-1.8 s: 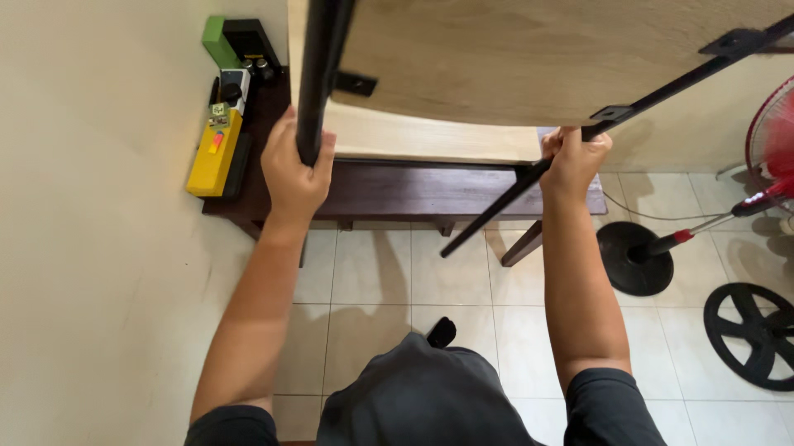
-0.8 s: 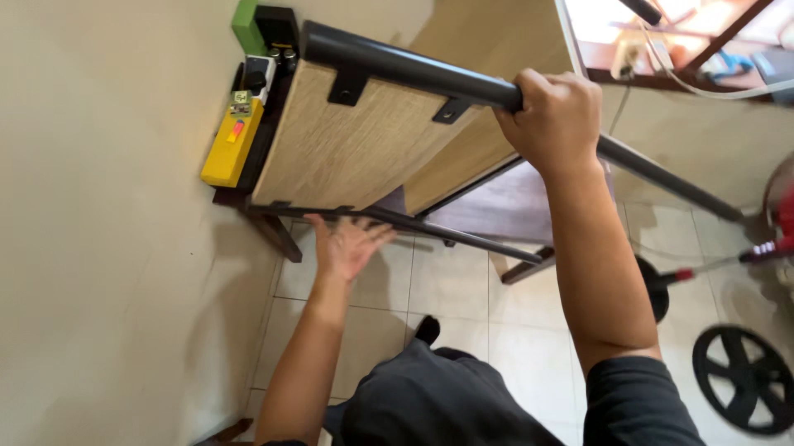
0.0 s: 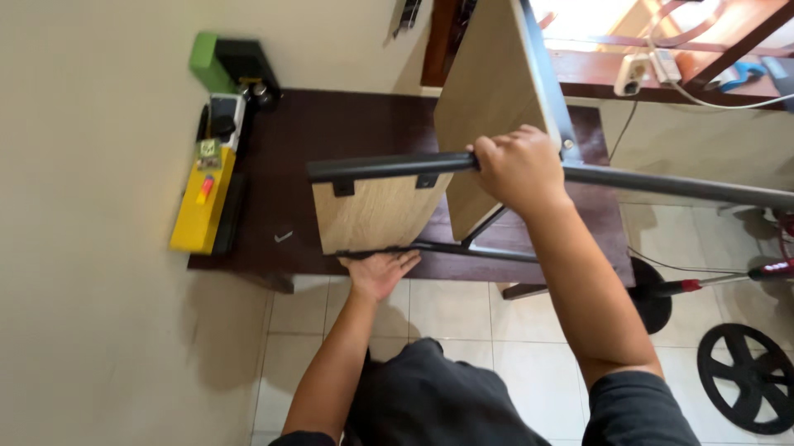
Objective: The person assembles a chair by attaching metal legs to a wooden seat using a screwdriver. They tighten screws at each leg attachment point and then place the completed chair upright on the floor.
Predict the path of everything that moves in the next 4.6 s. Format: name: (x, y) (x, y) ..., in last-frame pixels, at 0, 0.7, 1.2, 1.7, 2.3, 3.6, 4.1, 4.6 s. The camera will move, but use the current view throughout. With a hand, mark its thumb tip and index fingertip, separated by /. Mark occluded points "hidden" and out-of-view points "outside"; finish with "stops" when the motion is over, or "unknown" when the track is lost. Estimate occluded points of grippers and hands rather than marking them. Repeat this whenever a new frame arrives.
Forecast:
wooden chair with black metal frame: (478, 124) (499, 136) (488, 146) (488, 152) (477, 151) (485, 155) stops
small silver hex key: (284, 237) (284, 237) (284, 237) (284, 237) (284, 237) hidden (276, 214) (288, 214)
left hand: (333, 251)/(398, 242) (347, 239)/(402, 236) (346, 235)/(393, 236) (340, 229)/(389, 235) (339, 229)/(380, 235) (261, 229)/(257, 222) (252, 218)/(254, 207) (261, 221)/(259, 223)
right hand: (473, 151)/(492, 164) (456, 146)/(472, 158) (433, 163)/(449, 169) (436, 174)/(451, 181) (432, 194)/(444, 185) (274, 205)/(273, 196) (273, 218)/(275, 216) (280, 215)/(282, 212)

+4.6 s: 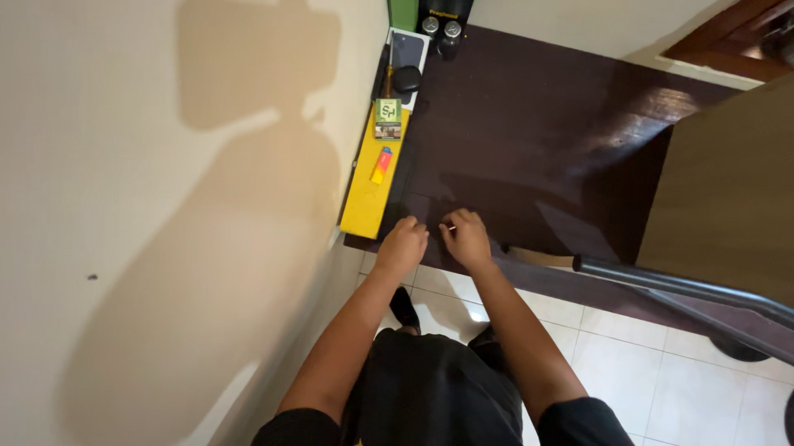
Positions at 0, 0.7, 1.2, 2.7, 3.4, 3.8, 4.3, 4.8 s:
wooden chair with black metal frame: (726, 223) (726, 223) (726, 223) (735, 236) (741, 239) (741, 239) (753, 245) (759, 253)
small silver hex key: (450, 228) (480, 280) (663, 372) (723, 326) (728, 325) (730, 325) hidden hidden
small screw: hidden hidden (617, 336) (677, 286) (675, 288) hidden hidden hidden
left hand: (426, 234)/(421, 236) (470, 272)/(468, 266) (612, 332)/(610, 325) (714, 272)/(646, 270) (710, 270)/(634, 269) (705, 282)/(629, 270) (712, 285)/(644, 276) (678, 254)/(659, 250)
right hand: (442, 228)/(445, 224) (471, 276)/(472, 270) (612, 342)/(623, 336) (674, 288)/(686, 286) (672, 289)/(685, 288) (686, 293)/(694, 294) (678, 291)/(685, 291) (682, 276)/(687, 275)

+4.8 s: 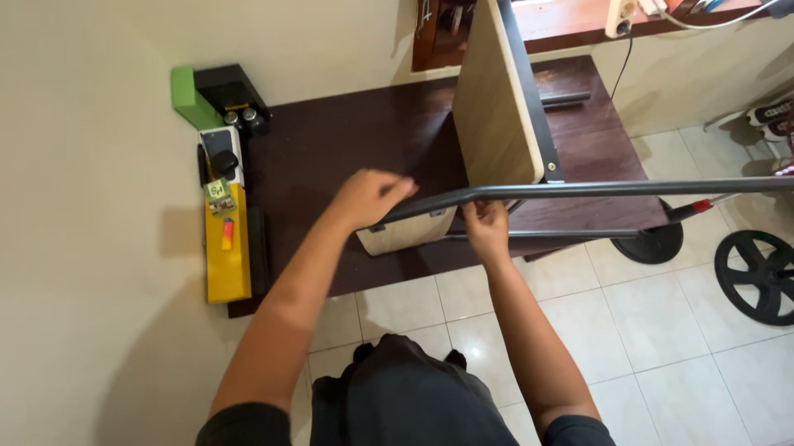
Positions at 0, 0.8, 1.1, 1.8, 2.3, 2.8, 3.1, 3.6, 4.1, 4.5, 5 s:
left hand: (410, 185)/(410, 189) (352, 227)/(385, 215) (352, 220)/(380, 214) (415, 215)/(407, 206) stops
right hand: (465, 196)/(470, 193) (453, 175)/(465, 185) (447, 180)/(460, 190) (453, 227)/(453, 216) (437, 222)/(437, 217) (438, 219)/(439, 214) (437, 217)/(438, 212) (436, 215)/(436, 213) (429, 214)/(438, 208) (437, 212)/(442, 210) (439, 210)/(439, 210)

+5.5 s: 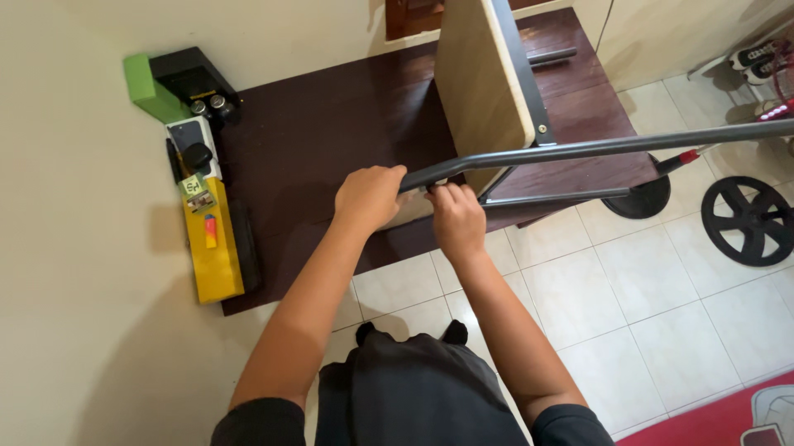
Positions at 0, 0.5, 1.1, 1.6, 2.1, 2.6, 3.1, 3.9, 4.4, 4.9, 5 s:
small silver hex key: hidden hidden hidden hidden hidden (456, 205) (467, 202) (446, 199) (441, 198) stops
right hand: (429, 193)/(433, 191) (431, 191)/(424, 200) (427, 193)/(434, 200) (431, 194)/(435, 202) (435, 185)/(430, 210) (464, 204)/(455, 197) (459, 204)/(459, 197) (448, 203)/(452, 206) (444, 202)/(445, 205) stops

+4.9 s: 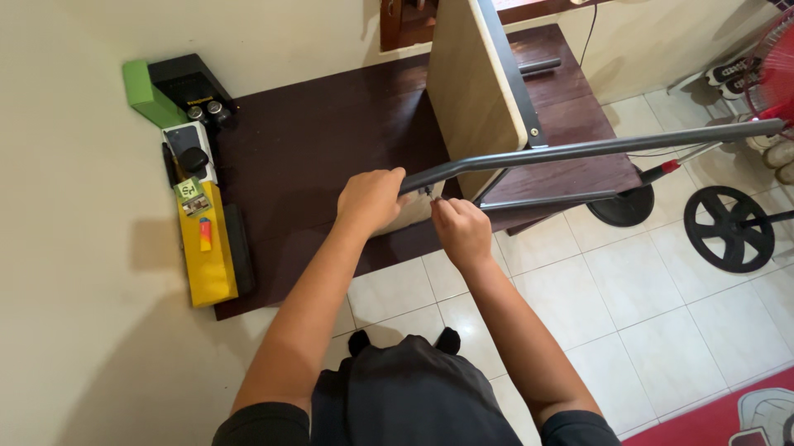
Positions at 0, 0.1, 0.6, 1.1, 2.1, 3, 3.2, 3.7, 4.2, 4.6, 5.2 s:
right hand: (433, 204)/(439, 209) (434, 205)/(438, 209) (437, 200)/(430, 208) (430, 203)/(432, 202) (431, 197)/(426, 201) (437, 197)/(430, 202) (427, 210)/(432, 201) (437, 198)/(417, 205) (429, 208)/(446, 222) (442, 197)/(432, 216) (435, 208)/(451, 210)

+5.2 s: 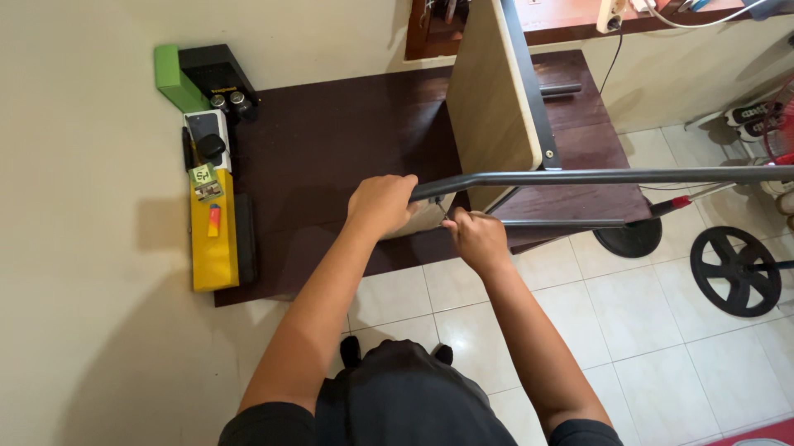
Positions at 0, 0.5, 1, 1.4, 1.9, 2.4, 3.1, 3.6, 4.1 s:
wooden chair with black metal frame: (494, 140) (495, 140) (495, 142) (485, 143) (483, 148) (484, 146) (490, 146) (481, 143) (476, 130)
small silver hex key: (444, 211) (445, 211) (444, 212) (435, 216) (429, 219) (434, 221) (433, 223) (432, 219) hidden
small screw: (438, 199) (440, 200) (438, 201) (431, 205) (423, 211) (423, 211) (427, 211) (423, 206) (423, 206)
left hand: (415, 207)/(406, 198) (415, 207)/(407, 197) (416, 208)/(407, 198) (436, 200)/(410, 208) (434, 202)/(447, 188) (450, 201)/(447, 209) (454, 200)/(448, 210) (410, 164)/(402, 166) (330, 187)/(385, 193)
right hand: (445, 220)/(460, 224) (455, 217)/(436, 239) (440, 218)/(447, 210) (428, 228)/(446, 240) (441, 219)/(428, 243) (446, 222)/(426, 239) (435, 230)/(437, 230) (436, 228)/(437, 235) (459, 157)/(471, 172)

